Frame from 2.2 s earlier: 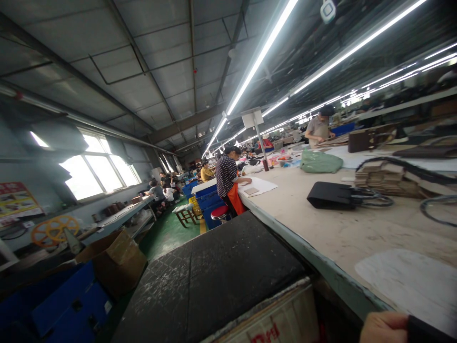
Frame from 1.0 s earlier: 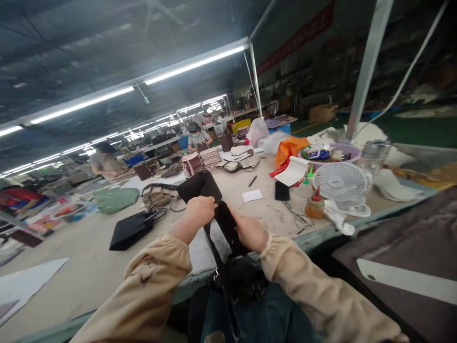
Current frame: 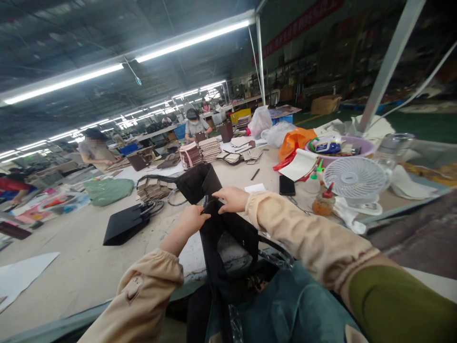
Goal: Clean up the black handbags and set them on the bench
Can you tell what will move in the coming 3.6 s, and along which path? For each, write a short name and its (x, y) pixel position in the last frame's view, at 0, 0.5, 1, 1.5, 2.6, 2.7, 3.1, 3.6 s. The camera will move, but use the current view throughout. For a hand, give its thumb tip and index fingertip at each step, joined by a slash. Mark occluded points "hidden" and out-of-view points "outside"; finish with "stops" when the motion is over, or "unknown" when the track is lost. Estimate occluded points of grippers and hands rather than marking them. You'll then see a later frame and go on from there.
black handbag with plastic-wrapped handles: (227, 252) (222, 255) (221, 250) (227, 249) (220, 252) (228, 255) (250, 284) (233, 268)
left hand: (208, 215)/(204, 220) (207, 211)/(203, 220) (208, 208)/(206, 211) (211, 205)/(209, 212) (193, 231)/(193, 224) (193, 291)/(189, 270) (249, 331)/(236, 299) unknown
right hand: (219, 213)/(213, 198) (210, 206)/(208, 206) (211, 204)/(214, 205) (221, 206)/(214, 202) (216, 202)/(214, 202) (217, 204)/(217, 194) (243, 223)/(243, 205) (263, 324)/(257, 272)

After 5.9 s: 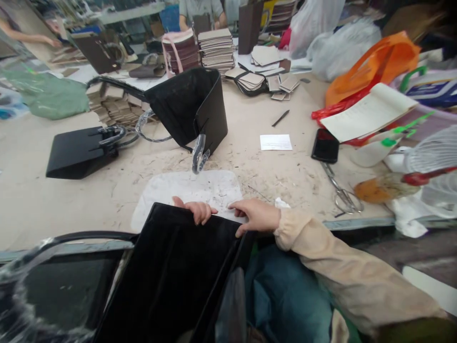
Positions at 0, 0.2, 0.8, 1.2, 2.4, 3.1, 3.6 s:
black handbag with plastic-wrapped handles: (175, 281) (191, 285) outside outside outside outside outside
left hand: (172, 195)/(198, 222) (167, 208)/(204, 245) unknown
right hand: (239, 232)/(228, 210) (251, 256)/(238, 215) outside outside outside outside outside

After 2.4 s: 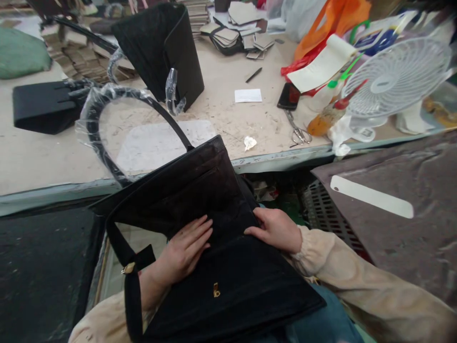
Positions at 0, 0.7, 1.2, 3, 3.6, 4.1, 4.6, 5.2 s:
black handbag with plastic-wrapped handles: (214, 243) (206, 232) (210, 232) (201, 209) (201, 210) (168, 216) (206, 212) (210, 218)
left hand: (205, 246)/(217, 231) (188, 264)/(207, 253) (187, 261)/(210, 250) unknown
right hand: (245, 230)/(259, 226) (223, 246)/(209, 246) (251, 236)/(240, 235) (253, 226)/(254, 210) (249, 218)/(256, 215) (234, 193)/(238, 192) (239, 210)/(250, 196) (245, 190)/(252, 201)

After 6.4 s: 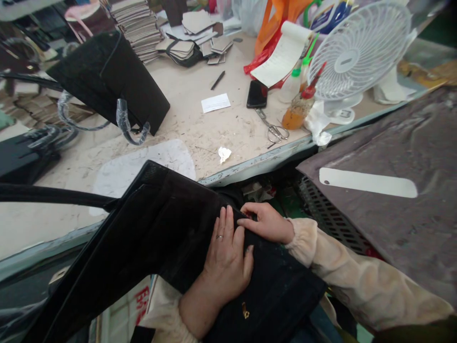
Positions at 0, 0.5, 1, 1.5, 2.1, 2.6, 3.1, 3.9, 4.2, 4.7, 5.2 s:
black handbag with plastic-wrapped handles: (189, 243) (190, 243) (194, 236) (196, 236) (196, 235) (196, 240) (198, 236) (196, 235) (192, 241) stops
left hand: (246, 248)/(242, 225) (244, 251)/(237, 229) (252, 249)/(245, 225) (254, 250)/(246, 224) (254, 248)/(246, 224) (250, 246)/(247, 225) (253, 246)/(247, 225) (253, 239)/(248, 220) (245, 244)/(241, 222) (242, 249)/(239, 225) (243, 248)/(239, 224)
right hand: (240, 221)/(242, 221) (227, 215)/(244, 218) (238, 208)/(246, 218) (239, 213)/(239, 212) (241, 208)/(239, 211) (227, 202)/(240, 208) (240, 194)/(240, 206) (240, 200)/(243, 212) (235, 211)/(238, 213) (233, 203)/(243, 213) (220, 199)/(233, 206)

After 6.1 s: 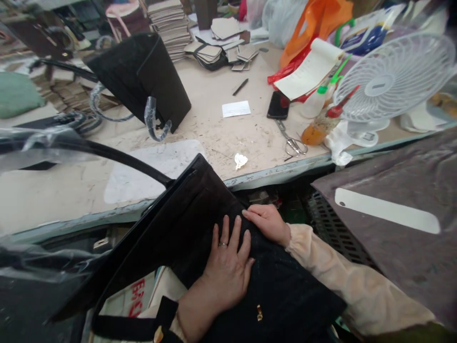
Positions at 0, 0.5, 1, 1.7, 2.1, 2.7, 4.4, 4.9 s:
black handbag with plastic-wrapped handles: (204, 248) (203, 253) (200, 246) (178, 240) (133, 288) (156, 266) (150, 182) (160, 181)
left hand: (251, 261)/(249, 234) (220, 263)/(223, 237) (221, 264)/(224, 238) (212, 260)/(220, 239) (138, 312)/(152, 307) (213, 258)/(214, 241) unknown
right hand: (242, 213)/(253, 225) (239, 227)/(241, 225) (241, 212)/(236, 213) (235, 217)/(230, 212) (211, 232)/(204, 230) (185, 242)/(192, 229) (158, 120)/(169, 121) (157, 118)/(178, 124)

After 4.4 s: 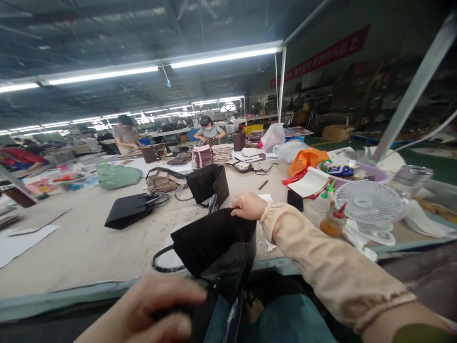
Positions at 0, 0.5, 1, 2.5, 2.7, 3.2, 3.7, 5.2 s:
black handbag with plastic-wrapped handles: (218, 252) (227, 253) (230, 250) (232, 251) (235, 251) (243, 238) (243, 235) (240, 236)
right hand: (231, 214)/(234, 213) (233, 214)/(239, 216) (239, 216)/(242, 216) (247, 205)/(256, 213) (250, 217)/(255, 203) (258, 209)/(250, 199) (255, 207)/(249, 206) (243, 200)/(239, 198)

